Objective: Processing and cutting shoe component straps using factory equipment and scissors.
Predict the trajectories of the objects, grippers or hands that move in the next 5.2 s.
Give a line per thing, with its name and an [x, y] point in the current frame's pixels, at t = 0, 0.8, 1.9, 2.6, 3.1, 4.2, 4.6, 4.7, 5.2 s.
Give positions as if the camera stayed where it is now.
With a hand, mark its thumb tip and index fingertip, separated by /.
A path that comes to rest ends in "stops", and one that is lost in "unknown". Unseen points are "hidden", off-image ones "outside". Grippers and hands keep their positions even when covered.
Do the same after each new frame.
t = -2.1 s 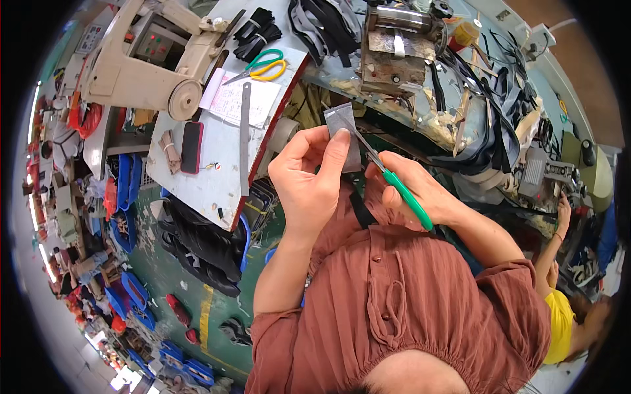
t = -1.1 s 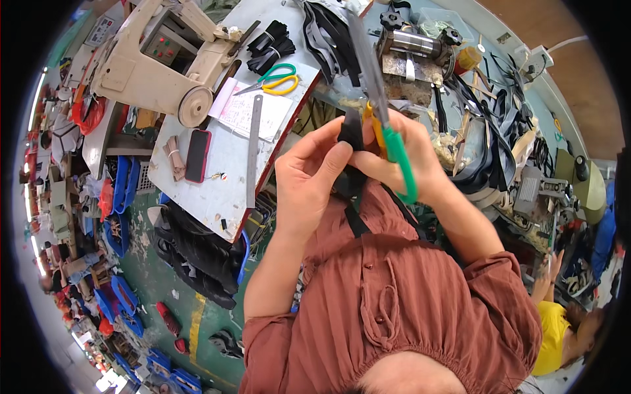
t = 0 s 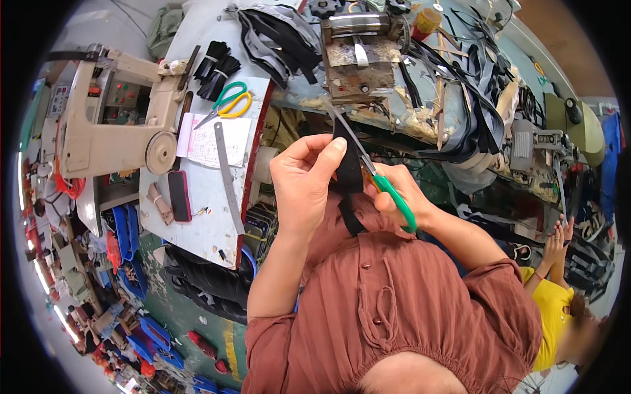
large scissors with green and yellow handles: [376, 177] [440, 104] stops
black fabric strap: [347, 160] [350, 111] [439, 125] [435, 38] [360, 109] [374, 118] [368, 99] [360, 81] [361, 81]
black fabric strap: hidden hidden [343, 134] [318, 88] [330, 140] [350, 154] [347, 121] [344, 97] [359, 121]
tapered metal folding guide: [361, 54] [361, 54] [361, 54] [336, 68] [338, 82] [372, 100] hidden hidden hidden
left hand: [338, 144]/[338, 141] [318, 117]/[339, 110] [332, 79]/[331, 85] [342, 77]/[346, 79] [349, 117]/[350, 110] [371, 130]/[364, 139] [367, 104]/[375, 115] [362, 82]/[371, 95] [375, 107]/[385, 118]
right hand: [374, 204]/[375, 191] [358, 130]/[368, 119] [443, 123]/[444, 119] [441, 17]/[437, 18] [358, 86]/[360, 94] [381, 77]/[378, 94] [381, 64]/[380, 66] [391, 61]/[391, 60] [418, 26]/[415, 28]

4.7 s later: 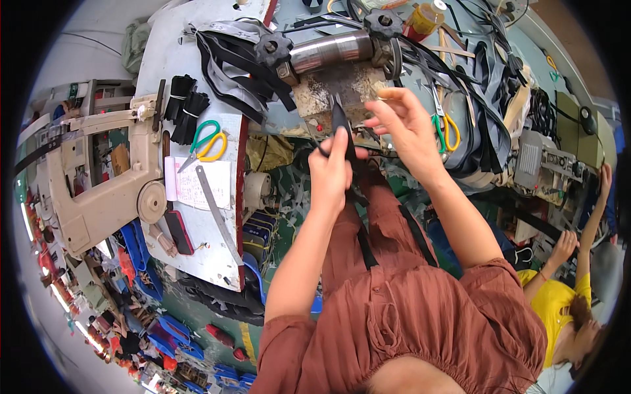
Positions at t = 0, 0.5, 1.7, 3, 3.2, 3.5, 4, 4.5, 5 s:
black fabric strap: [322, 150] [342, 171] [334, 148] [322, 238] [336, 229] [423, 182] [488, 185] [368, 174] [353, 182]
grey fabric strap: hidden hidden hidden hidden [298, 223] [278, 204] [260, 157] [309, 137] [328, 208]
tapered metal folding guide: hidden hidden [337, 92] [337, 92] [337, 92] [337, 92] [337, 92] [337, 116] [337, 160]
left hand: [342, 130]/[355, 140] [360, 154]/[373, 163] [323, 131]/[349, 120] [242, 291]/[330, 192] [282, 238]/[318, 182] [173, 205]/[177, 182] [276, 143]/[275, 144] [336, 132]/[342, 128] [348, 194]/[347, 185]
right hand: [377, 108]/[378, 98] [417, 46]/[413, 45] [411, 74]/[412, 66] [333, 245]/[336, 235] [346, 241]/[349, 234] [514, 186]/[513, 172] [498, 184]/[499, 173] [371, 163]/[371, 164] [350, 162]/[355, 167]

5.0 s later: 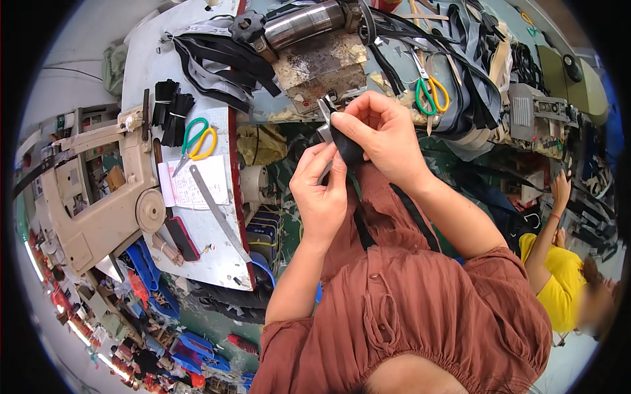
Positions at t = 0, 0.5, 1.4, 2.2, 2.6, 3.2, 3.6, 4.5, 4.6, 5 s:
black fabric strap: [345, 141] [357, 155] [327, 95] [326, 81] outside hidden hidden hidden hidden hidden
grey fabric strap: [324, 173] [333, 191] [313, 106] [332, 130] [316, 95] [302, 130] [243, 170] [223, 182] [220, 175] [214, 183]
tapered metal folding guide: [324, 118] [350, 136] hidden hidden [315, 58] stops
left hand: [343, 154]/[340, 147] [359, 172]/[352, 178] [327, 94]/[340, 103] [345, 116]/[358, 120] [327, 77]/[343, 84] [255, 126]/[303, 88] [195, 207]/[249, 139] [212, 195]/[215, 174] [223, 194]/[214, 182] [218, 198]/[202, 191]
right hand: [338, 118]/[344, 124] [358, 105]/[356, 118] [363, 78]/[362, 73] outside/[318, 5] [280, 2]/[287, 15] [334, 112]/[335, 99] [262, 180]/[254, 176] [236, 185]/[234, 183] [236, 181]/[235, 180] [227, 192]/[222, 189]

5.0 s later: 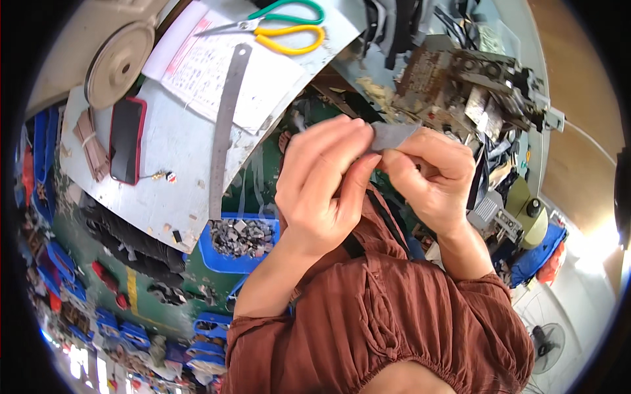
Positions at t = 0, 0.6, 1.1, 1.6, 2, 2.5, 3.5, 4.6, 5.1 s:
grey fabric strap: [391, 136] [458, 205] [477, 224] [489, 231] [493, 234] [483, 239] [452, 196] [492, 206] [471, 196]
grey fabric strap: hidden hidden hidden hidden hidden [475, 239] [311, 153] [447, 137] [441, 207]
tapered metal folding guide: [483, 114] [483, 114] [483, 114] [483, 114] [483, 114] [483, 114] [483, 114] [474, 135] [480, 173]
left hand: [367, 155]/[366, 128] [435, 219]/[444, 205] [457, 241]/[468, 228] [470, 243]/[488, 234] [475, 252]/[485, 241] [469, 246]/[471, 237] [127, 108]/[132, 124] [463, 145]/[456, 143] [450, 201]/[456, 190]
right hand: [392, 160]/[389, 152] [451, 225]/[454, 225] [466, 241]/[468, 240] [480, 243]/[483, 243] [480, 250]/[486, 250] [479, 250]/[486, 253] [506, 231]/[505, 229] [498, 204]/[496, 200] [491, 192]/[483, 193]

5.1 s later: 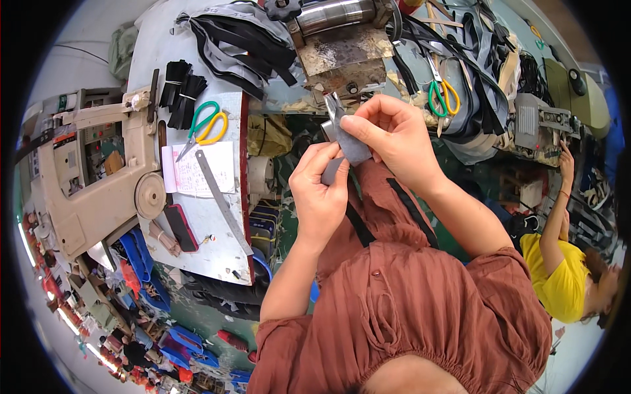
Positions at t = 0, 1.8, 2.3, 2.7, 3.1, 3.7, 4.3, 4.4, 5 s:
grey fabric strap: [351, 140] [340, 57] [354, 79] outside hidden hidden hidden hidden hidden
grey fabric strap: [331, 172] [331, 77] [364, 133] [347, 92] [365, 82] [371, 135] [358, 133] [377, 122] [384, 111]
tapered metal folding guide: [330, 116] hidden hidden [339, 51] [339, 53] [339, 53] [339, 53] [339, 53] [346, 63]
left hand: [344, 159]/[341, 146] [341, 65]/[355, 75] [371, 115]/[381, 120] [353, 73]/[364, 77] [365, 77]/[368, 81] [368, 154]/[369, 144] [360, 163]/[372, 165] [355, 159]/[369, 161] [349, 76]/[354, 76]
right hand: [349, 122]/[354, 128] [399, 62]/[393, 59] outside [316, 7]/[327, 16] outside [379, 124]/[371, 124] [362, 99]/[361, 102] [383, 87]/[380, 87] [386, 104]/[388, 106]

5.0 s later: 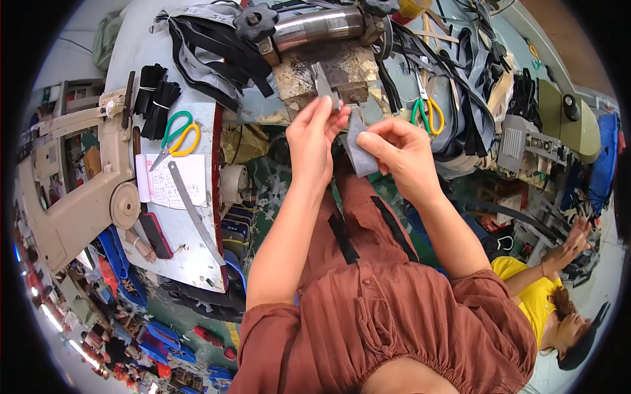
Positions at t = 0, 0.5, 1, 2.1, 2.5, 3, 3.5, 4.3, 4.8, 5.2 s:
grey fabric strap: [359, 146] [344, 168] [334, 177] [267, 196] [277, 189] [295, 187] [311, 180] [335, 110] [326, 83] [324, 89]
tapered metal folding guide: [323, 87] [324, 143] hidden hidden hidden [277, 196] [289, 192] [317, 124] hidden hidden
left hand: [325, 100]/[331, 97] [337, 174]/[336, 161] [339, 198]/[334, 199] [266, 207]/[268, 215] [274, 197]/[271, 205] [292, 197]/[306, 202] [306, 196]/[317, 202] [334, 131]/[351, 143] [333, 102]/[350, 115] [336, 120]/[353, 131]
right hand: [362, 139]/[365, 140] [337, 144]/[344, 149] [338, 145]/[334, 142] [261, 157]/[263, 164] [273, 147]/[277, 157] [281, 148]/[289, 158] [304, 139]/[305, 149] [389, 110]/[381, 107] [409, 105]/[400, 105] [413, 34]/[404, 34]

